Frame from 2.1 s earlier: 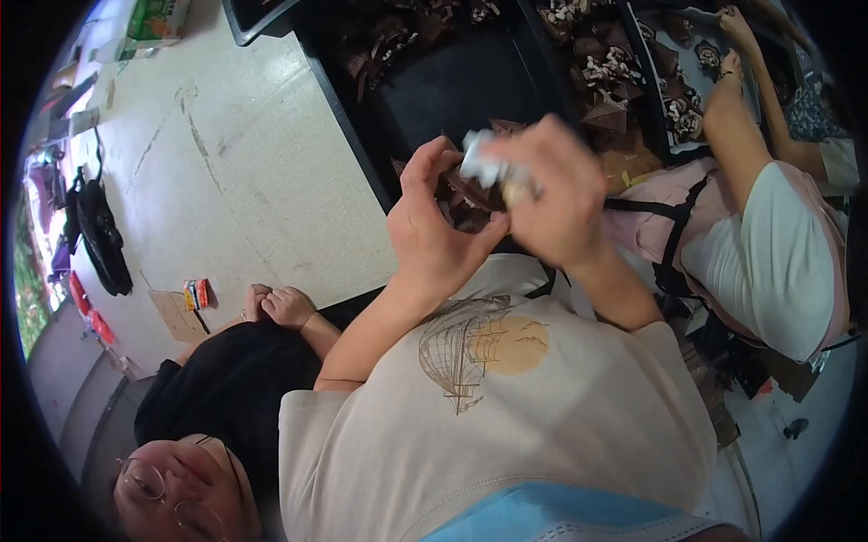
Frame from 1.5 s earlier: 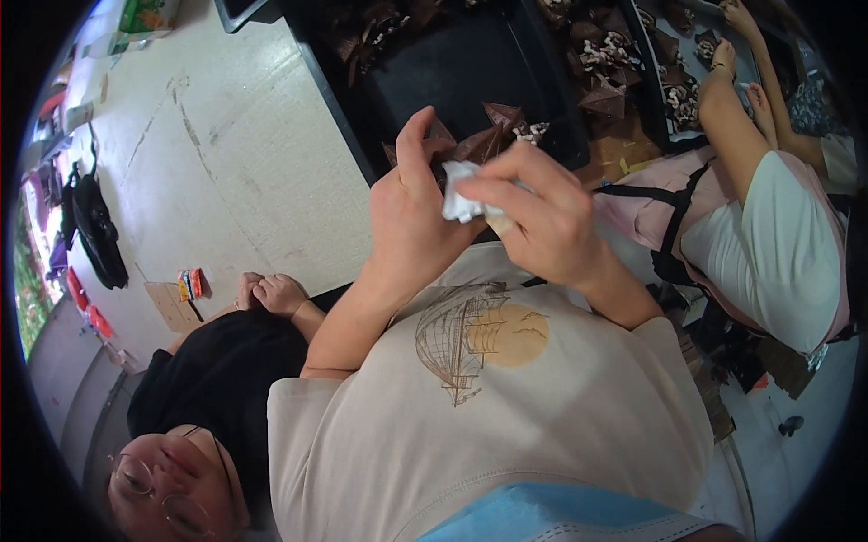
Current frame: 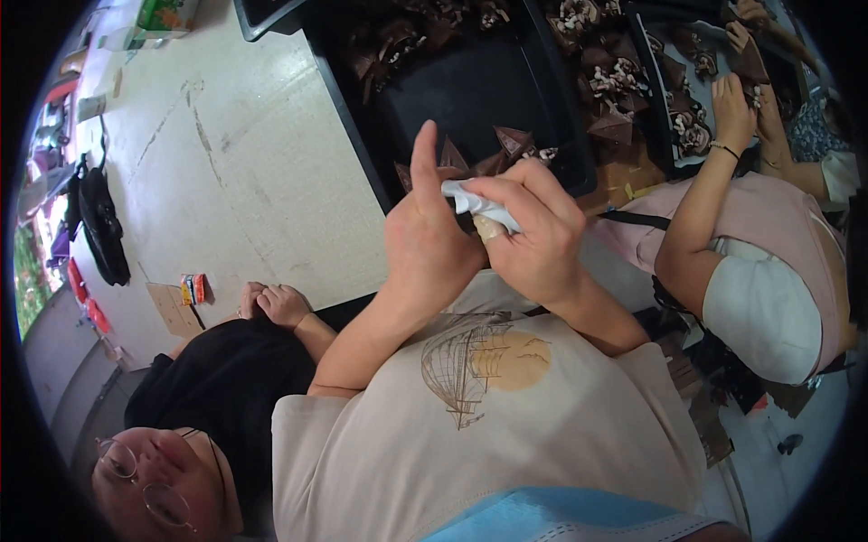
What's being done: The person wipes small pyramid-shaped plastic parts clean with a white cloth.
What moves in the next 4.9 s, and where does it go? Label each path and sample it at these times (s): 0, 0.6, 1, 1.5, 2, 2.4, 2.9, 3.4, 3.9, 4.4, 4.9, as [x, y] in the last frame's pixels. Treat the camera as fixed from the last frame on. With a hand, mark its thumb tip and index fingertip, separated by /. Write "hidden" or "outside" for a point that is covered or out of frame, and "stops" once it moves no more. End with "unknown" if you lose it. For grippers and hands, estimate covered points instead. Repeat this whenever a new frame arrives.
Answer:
white cloth: [476, 203] [476, 198] [492, 209] [481, 195] [513, 215] [495, 222] [487, 205] [555, 81] [564, 64] [574, 65] [360, 95]
brown pyramid-headed plastic figurine: [464, 206] [461, 202] [457, 181] [458, 204] [471, 207] [463, 203] [451, 177] [426, 155] [377, 193] [265, 220] [245, 215]
left hand: [488, 216]/[431, 125] [492, 214]/[428, 119] [484, 207]/[410, 119] [490, 216]/[424, 126] [505, 240]/[456, 155] [493, 239]/[459, 178] [468, 214]/[445, 163] [442, 175]/[421, 147] [376, 205]/[378, 170] [229, 217]/[273, 188] [209, 213]/[259, 186]
right hand: [489, 208]/[477, 186] [481, 202]/[472, 181] [491, 215]/[485, 198] [482, 204]/[474, 184] [509, 219]/[503, 202] [495, 228]/[485, 213] [481, 208]/[475, 190] [547, 72]/[610, 78] [562, 56]/[591, 56] [578, 55]/[579, 54] [350, 88]/[366, 54]

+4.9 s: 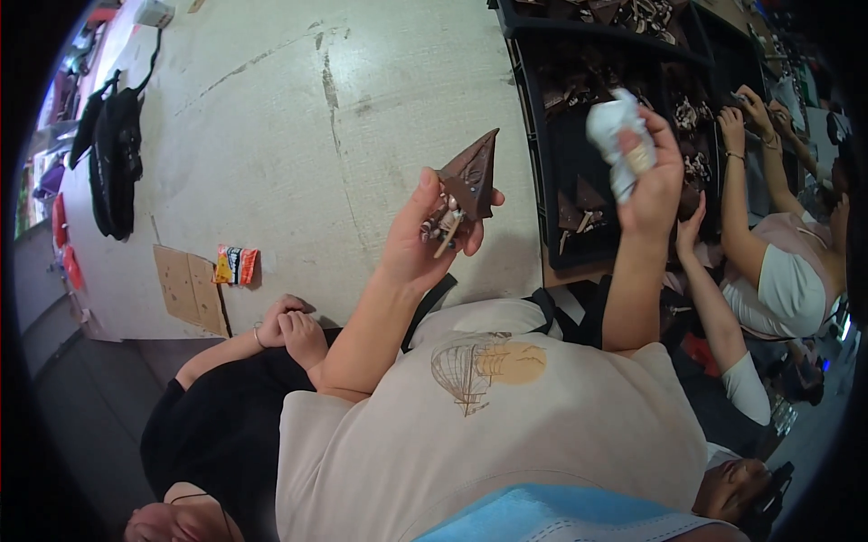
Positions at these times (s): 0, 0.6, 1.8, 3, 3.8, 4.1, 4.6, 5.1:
white cloth: [618, 135] [483, 203] [523, 219] [536, 225] [539, 236] [608, 201] [530, 223] [540, 191]
brown pyramid-headed plastic figurine: [465, 188] [478, 180] [509, 194] [522, 202] [497, 203] [510, 218] [489, 205] [496, 222]
left hand: [413, 168]/[485, 165] [449, 178]/[462, 173] [474, 184]/[495, 191] [493, 170]/[526, 204] [462, 174]/[525, 193] [461, 175]/[548, 208] [465, 199]/[513, 203] [466, 211]/[490, 223]
right hand: [624, 129]/[628, 109] [509, 215]/[501, 196] [538, 237]/[540, 220] [535, 241]/[547, 227] [541, 240]/[548, 225] [604, 195]/[613, 185] [540, 228]/[543, 221] [523, 221]/[535, 216]

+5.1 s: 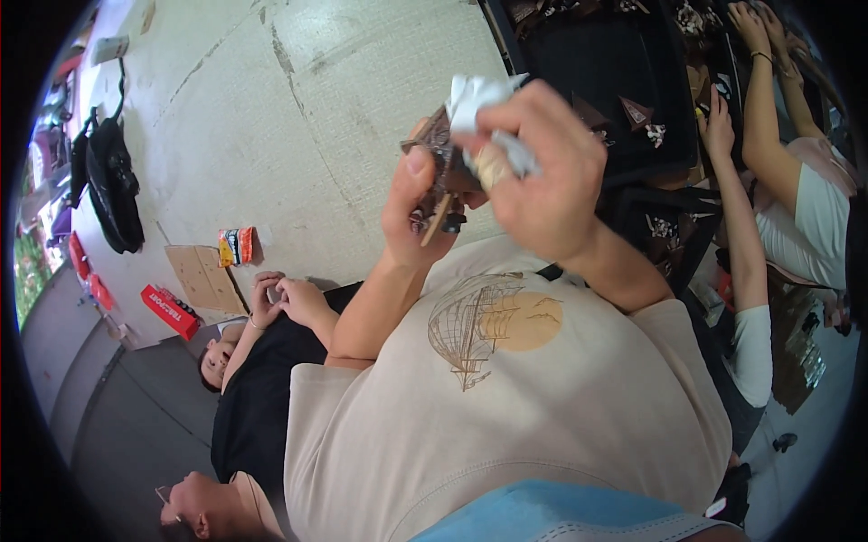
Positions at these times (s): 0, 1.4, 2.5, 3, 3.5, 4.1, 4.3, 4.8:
white cloth: [481, 114] [540, 149] [451, 229] [466, 243] [441, 203] [483, 209] [485, 202] [479, 211]
brown pyramid-headed plastic figurine: [442, 160] [427, 161] [392, 163] [401, 170] [432, 159] [452, 176] [450, 170] [441, 168]
left hand: [400, 154]/[438, 162] [356, 149]/[457, 120] [346, 143]/[426, 161] [346, 147]/[440, 162] [391, 153]/[454, 137] [411, 148]/[476, 156] [412, 143]/[480, 152] [399, 143]/[472, 135]
right hand: [470, 154]/[477, 146] [575, 147]/[559, 143] [495, 212]/[406, 200] [497, 228]/[412, 218] [458, 194]/[429, 186] [481, 223]/[471, 197] [484, 224]/[479, 197] [484, 224]/[478, 202]

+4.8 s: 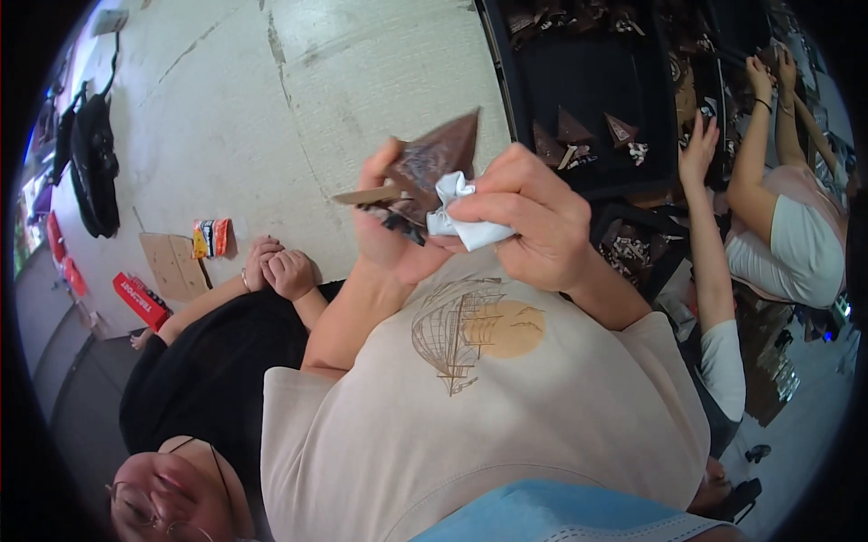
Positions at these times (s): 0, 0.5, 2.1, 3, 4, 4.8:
white cloth: [462, 217] [557, 116] [486, 213] [508, 221] [520, 183] [514, 222]
brown pyramid-headed plastic figurine: [426, 171] [435, 171] [451, 183] [460, 181] [466, 194] [483, 184]
left hand: [385, 143]/[459, 140] [382, 130]/[485, 170] [411, 143]/[482, 172] [418, 167]/[474, 174] [426, 151]/[499, 184] [448, 155]/[498, 178]
right hand: [465, 230]/[462, 208] [573, 136]/[570, 106] [471, 216]/[474, 202] [489, 212]/[482, 203] [519, 189]/[516, 147] [510, 220]/[509, 207]

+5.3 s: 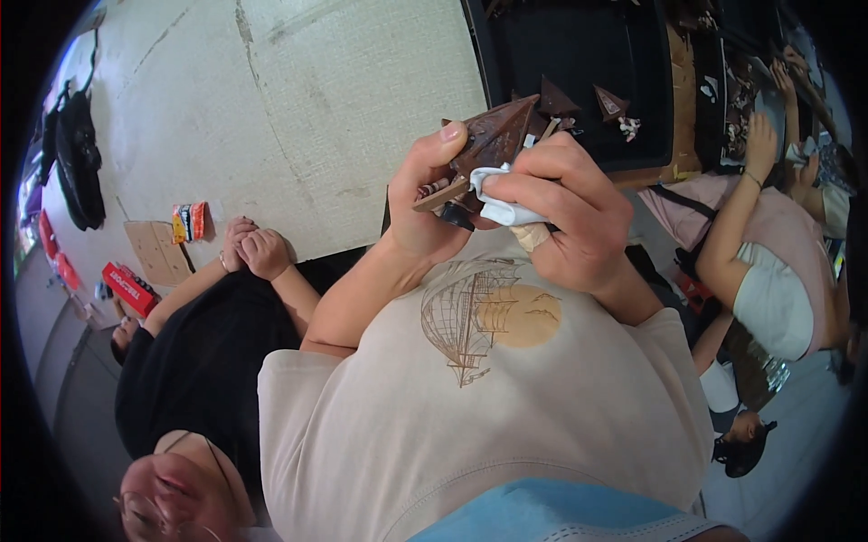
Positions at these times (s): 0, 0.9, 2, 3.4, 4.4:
white cloth: [502, 199] [654, 185] [611, 172] [647, 111] [659, 113]
brown pyramid-headed plastic figurine: [481, 150] [632, 141] [581, 131] [599, 154] [609, 150]
left hand: [438, 116]/[496, 135] [580, 128]/[629, 134] [528, 113]/[578, 121] [546, 130]/[609, 140] [554, 134]/[609, 139]
right hand: [519, 206]/[502, 184] [656, 183]/[664, 168] [613, 178]/[612, 162] [638, 119]/[645, 101] [651, 126]/[655, 109]

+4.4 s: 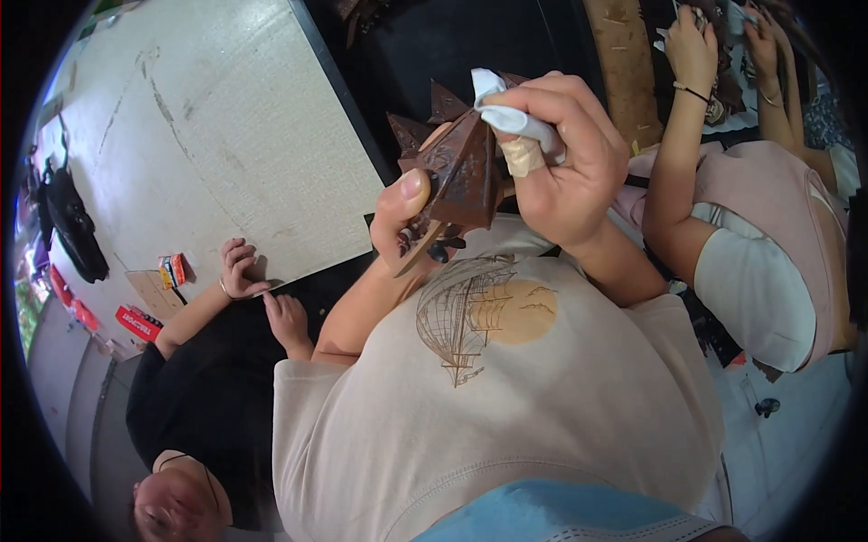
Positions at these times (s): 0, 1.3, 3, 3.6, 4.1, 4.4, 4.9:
white cloth: [510, 115] [514, 152] [514, 191] [522, 194] [520, 198] [519, 205] [546, 201]
brown pyramid-headed plastic figurine: [458, 176] [462, 157] [459, 134] [473, 141] [462, 152] [467, 155] [492, 166]
left hand: [374, 184]/[465, 159] [489, 206]/[449, 138] [489, 177]/[449, 115] [514, 193]/[457, 116] [512, 193]/[447, 125] [508, 192]/[444, 122] [545, 237]/[490, 123]
right hand: [503, 135]/[496, 114] [511, 154]/[499, 133] [514, 196]/[509, 182] [522, 213]/[512, 192] [529, 212]/[510, 196] [529, 205]/[511, 192] [544, 202]/[542, 180]

